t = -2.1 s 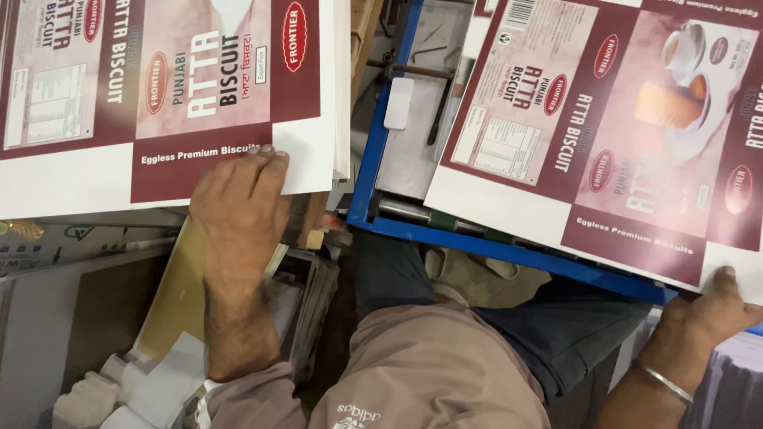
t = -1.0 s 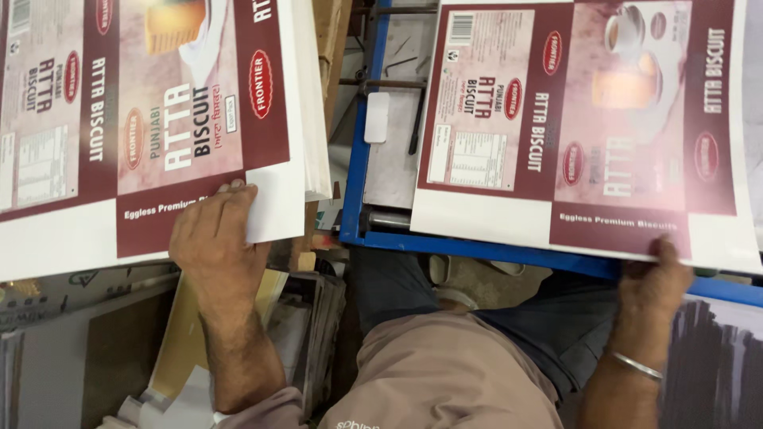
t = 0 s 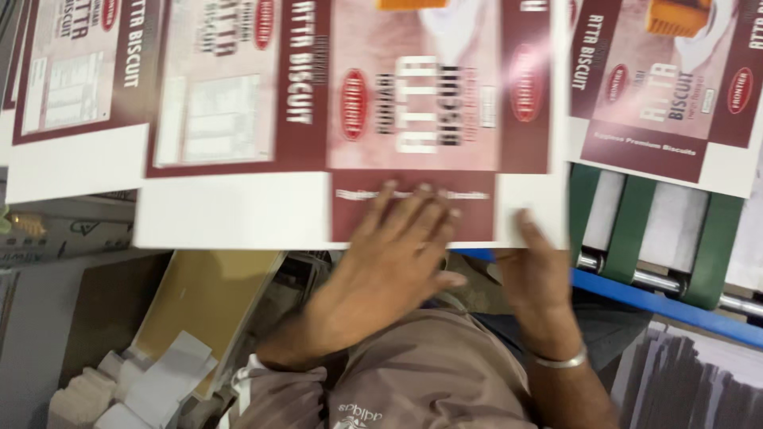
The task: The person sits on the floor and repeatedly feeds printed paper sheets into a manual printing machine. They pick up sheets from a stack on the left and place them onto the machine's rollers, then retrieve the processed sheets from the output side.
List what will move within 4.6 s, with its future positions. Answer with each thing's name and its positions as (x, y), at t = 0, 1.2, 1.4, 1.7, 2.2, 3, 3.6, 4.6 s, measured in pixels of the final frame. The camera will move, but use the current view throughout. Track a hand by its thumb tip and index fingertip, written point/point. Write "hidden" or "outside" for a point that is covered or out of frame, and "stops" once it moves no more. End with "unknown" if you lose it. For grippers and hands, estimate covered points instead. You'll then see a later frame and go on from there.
printed biscuit carton sheet: (352, 95) (605, 184) (620, 175) (631, 143) (664, 85) (664, 85) (664, 85) hidden
printed biscuit carton sheet: (78, 77) (190, 57) (201, 63) (197, 63) (188, 58) (350, 89) (619, 125) (609, 152)
printed biscuit carton sheet: hidden hidden hidden hidden (316, 128) (316, 128) (172, 66) (185, 66)
left hand: (458, 284)/(445, 214) (260, 148)/(262, 126) (297, 176)/(289, 146) (307, 179)/(294, 147) (243, 163)/(240, 141) (463, 273)/(473, 228) (285, 161)/(285, 138) (285, 182)/(274, 144)
right hand: (523, 214)/(525, 186) (710, 352)/(729, 332) (721, 352)/(739, 331) (733, 298)/(745, 293) (639, 276)/(628, 263) (505, 228)/(501, 194) (733, 266)/(751, 262) (723, 295)/(727, 293)

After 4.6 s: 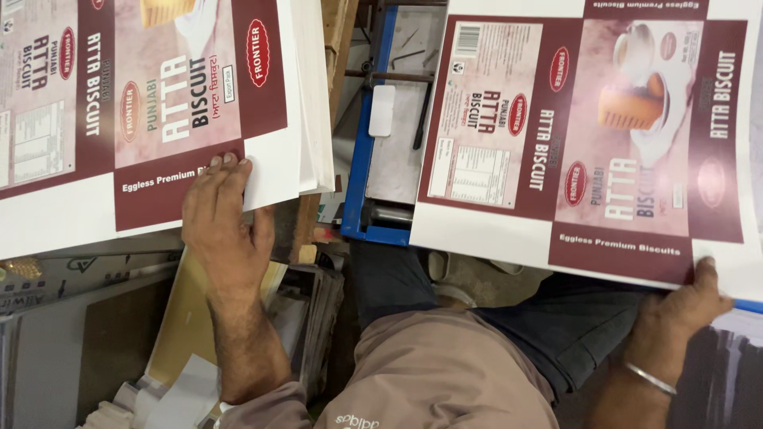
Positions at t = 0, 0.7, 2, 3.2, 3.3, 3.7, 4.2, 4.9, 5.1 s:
printed biscuit carton sheet: (587, 129) (591, 66) (591, 66) hidden hidden hidden hidden hidden hidden
printed biscuit carton sheet: (141, 95) (97, 96) (577, 103) (591, 104) (596, 97) (597, 59) stops
printed biscuit carton sheet: hidden (228, 122) (101, 113) (131, 93) (137, 92) (75, 81) (269, 116) (590, 100) (585, 121)
printed biscuit carton sheet: hidden hidden hidden hidden hidden (205, 107) (205, 107) (112, 103) (111, 102)
left hand: (262, 200)/(244, 164) (199, 194)/(196, 160) (245, 188)/(243, 161) (266, 200)/(234, 170) (264, 193)/(237, 166) (124, 186)/(115, 131) (418, 241)/(416, 192) (244, 186)/(245, 156) (257, 203)/(251, 165)
right hand: (712, 258)/(717, 255) (624, 250)/(610, 239) (712, 219)/(716, 213) (665, 238)/(662, 229) (651, 245)/(644, 234) (605, 244)/(594, 234) (468, 236)/(452, 199) (722, 222)/(731, 218) (712, 252)/(719, 248)

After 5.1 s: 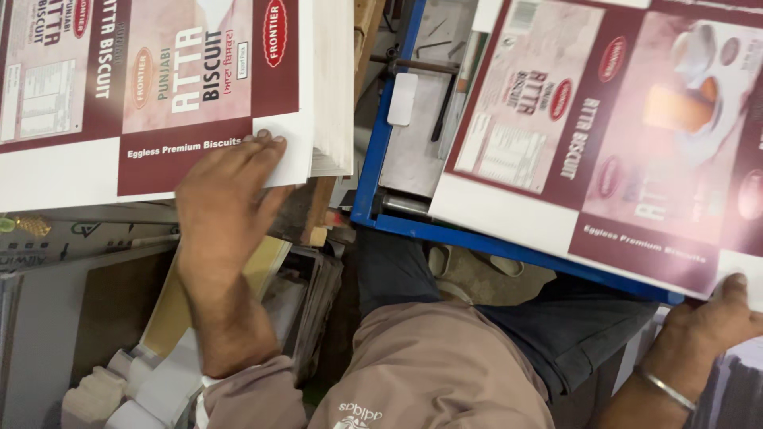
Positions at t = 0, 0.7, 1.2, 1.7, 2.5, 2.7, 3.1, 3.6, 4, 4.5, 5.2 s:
printed biscuit carton sheet: (620, 131) (613, 134) (585, 99) (585, 99) (585, 99) (585, 99) (585, 99) hidden hidden hidden hidden
printed biscuit carton sheet: (149, 66) (155, 50) (116, 81) (333, 108) (560, 153) (595, 160) (595, 203) (620, 149) (612, 111) (628, 13) (628, 13)
printed biscuit carton sheet: hidden hidden (257, 127) (257, 127) (155, 104) (153, 90) (165, 73) (173, 65) (167, 76) (334, 121) (586, 145)
printed biscuit carton sheet: hidden hidden hidden hidden hidden hidden hidden hidden hidden (1, 170) (104, 133)
left hand: (281, 183)/(279, 144) (272, 165)/(256, 131) (191, 139)/(189, 119) (465, 242)/(466, 190) (282, 157)/(266, 140) (294, 152)/(263, 129) (284, 157)/(261, 129) (291, 161)/(263, 132) (279, 178)/(265, 135) (442, 218)/(442, 183) (278, 141)/(246, 99)
right hand: (736, 278)/(744, 276) (729, 283)/(743, 270) (603, 249)/(590, 238) (506, 202)/(496, 165) unknown

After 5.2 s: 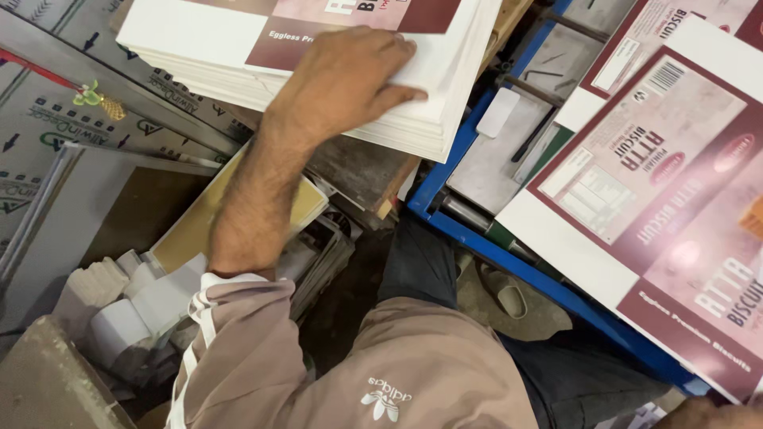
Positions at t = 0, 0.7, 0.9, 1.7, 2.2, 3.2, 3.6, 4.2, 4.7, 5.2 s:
printed biscuit carton sheet: (680, 209) (666, 239) (660, 249) (719, 176) outside outside outside hidden hidden hidden
printed biscuit carton sheet: (292, 30) outside outside outside outside outside (742, 191) outside outside outside
printed biscuit carton sheet: hidden hidden hidden hidden (423, 123) outside outside outside outside outside
left hand: (416, 93)/(404, 44) (417, 144)/(422, 103) (410, 144)/(420, 104) (397, 157)/(414, 112) (367, 112)/(378, 91) (399, 143)/(414, 108) (394, 137)/(410, 112) (386, 141)/(405, 116) (371, 134)/(385, 103) (359, 94)/(366, 75)
right hand: (755, 373)/outside (723, 406)/(754, 398) (717, 417)/(746, 408) (711, 333)/(708, 324) (675, 308)/(668, 295) outside (722, 390)/(751, 390) (741, 371)/(760, 367) (734, 373)/(726, 364) (613, 257)/(607, 238)

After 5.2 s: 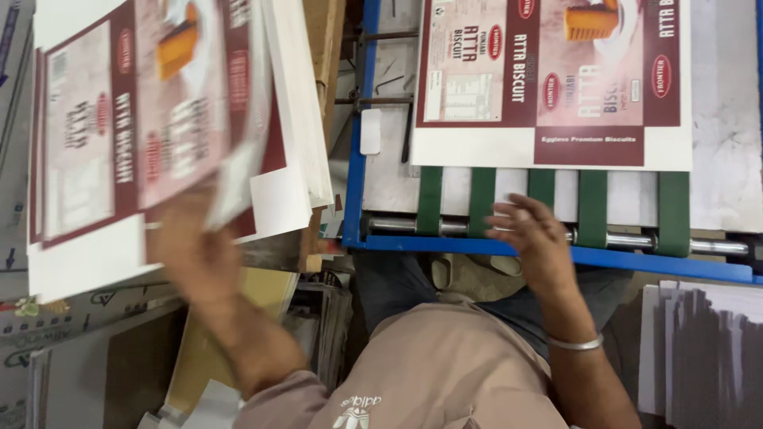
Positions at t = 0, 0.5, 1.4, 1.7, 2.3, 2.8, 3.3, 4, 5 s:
printed biscuit carton sheet: (145, 131) (352, 132) (539, 173) (548, 162) (543, 100) (516, 70) (516, 70) hidden hidden
printed biscuit carton sheet: (277, 185) (277, 185) (140, 133) (155, 135) (142, 140) (118, 150) (327, 139) (549, 133) (548, 111)
printed biscuit carton sheet: hidden hidden hidden hidden hidden (273, 204) (273, 204) (123, 149) (148, 137)
left hand: (218, 213)/(213, 196) (372, 299)/(353, 251) (269, 236)/(262, 206) (271, 225)/(265, 200) (274, 238)/(264, 213) (219, 233)/(207, 209) (366, 293)/(338, 244) (271, 241)/(263, 212) (271, 237)/(265, 212)
right hand: (519, 215)/(509, 200) (544, 193)/(549, 175) (668, 288)/(679, 270) (677, 278)/(689, 257) (656, 220)/(653, 214) (574, 226)/(567, 213) (538, 203)/(544, 181) (676, 244)/(686, 236) (646, 221)/(649, 214)

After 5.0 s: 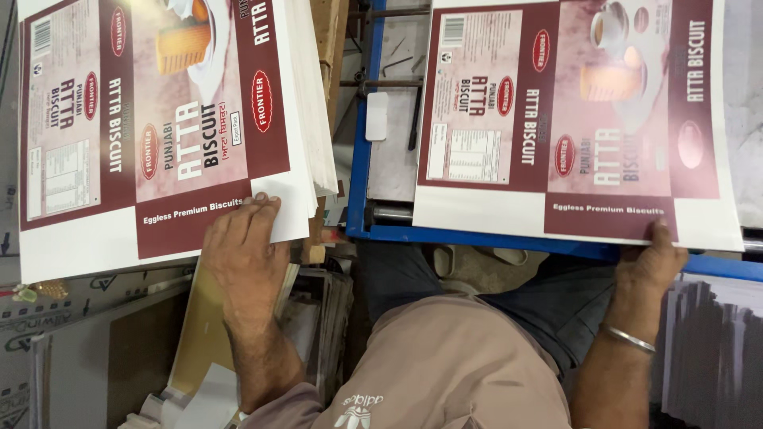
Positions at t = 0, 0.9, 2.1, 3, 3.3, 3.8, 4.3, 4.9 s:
printed biscuit carton sheet: (572, 105) (509, 56) (509, 56) hidden hidden hidden hidden hidden
printed biscuit carton sheet: (157, 119) (197, 144) (556, 158) (561, 116) (558, 84) stops
printed biscuit carton sheet: hidden (3, 177) (132, 135) (140, 126) (139, 133) (240, 147) (460, 130) (557, 149)
printed biscuit carton sheet: hidden hidden hidden hidden hidden (1, 167) (1, 167) (110, 137)
left hand: (281, 226)/(276, 200) (343, 230)/(337, 191) (265, 234)/(262, 205) (274, 240)/(262, 212) (258, 248)/(245, 212) (390, 257)/(388, 218) (312, 271)/(287, 229) (266, 222)/(260, 203)
right hand: (664, 223)/(667, 215) (493, 233)/(479, 202) (701, 277)/(712, 262) (665, 226)/(667, 216) (610, 235)/(598, 226) (482, 250)/(466, 215) (627, 205)/(643, 184) (692, 269)/(703, 258)

